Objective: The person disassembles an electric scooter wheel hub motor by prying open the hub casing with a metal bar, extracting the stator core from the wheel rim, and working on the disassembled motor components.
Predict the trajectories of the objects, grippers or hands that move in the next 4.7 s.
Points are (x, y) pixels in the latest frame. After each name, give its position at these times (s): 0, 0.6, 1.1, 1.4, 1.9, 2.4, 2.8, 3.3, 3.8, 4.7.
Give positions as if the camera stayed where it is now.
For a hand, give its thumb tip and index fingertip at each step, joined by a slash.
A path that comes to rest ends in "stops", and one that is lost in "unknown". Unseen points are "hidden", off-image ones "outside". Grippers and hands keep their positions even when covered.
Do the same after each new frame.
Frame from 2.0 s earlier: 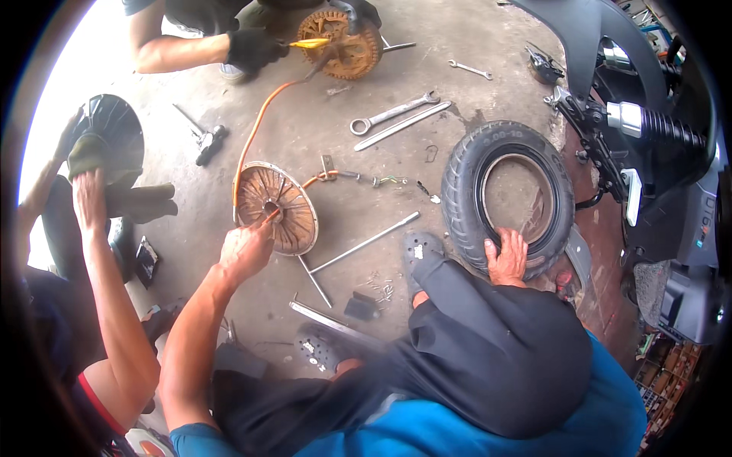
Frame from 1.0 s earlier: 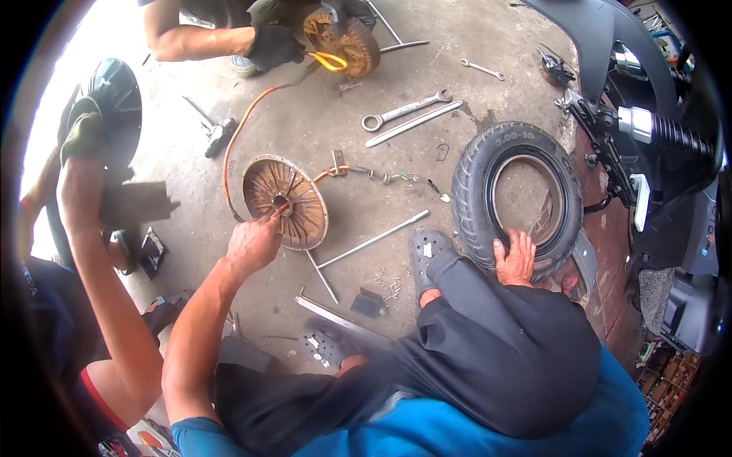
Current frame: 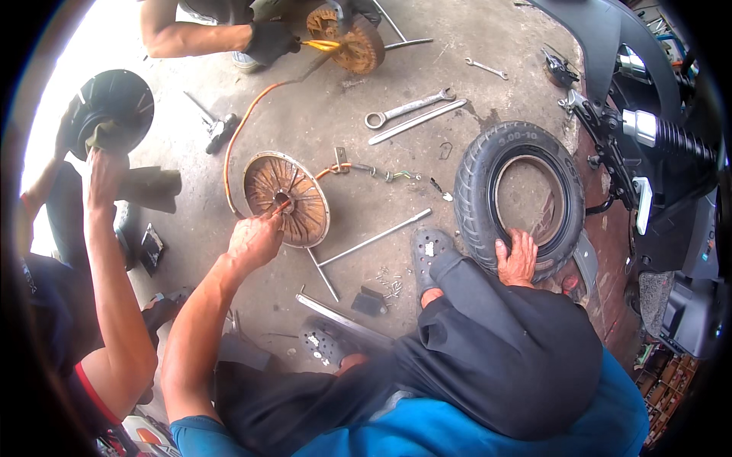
round ribbed metal hub motor cover: (286, 199) (287, 198) (282, 195) (282, 191) (278, 190) (279, 187) (278, 188) (278, 188) (279, 188) (271, 191)

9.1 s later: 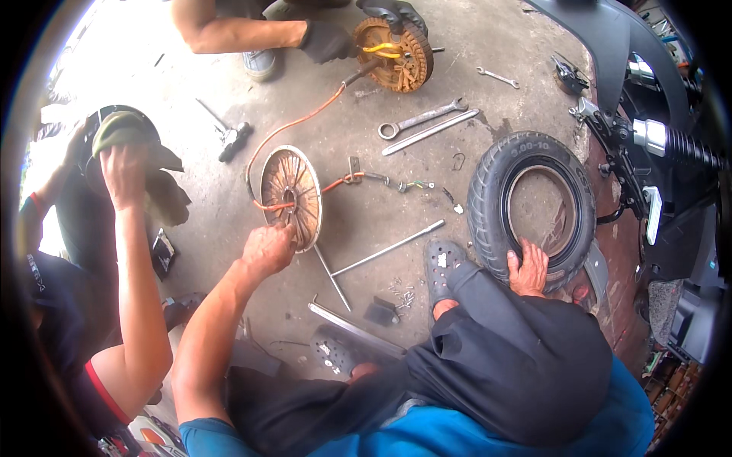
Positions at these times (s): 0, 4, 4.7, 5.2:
left hand: (290, 243)/(288, 238) (301, 206)/(302, 198) (294, 239)/(292, 232) (291, 236)/(290, 231)

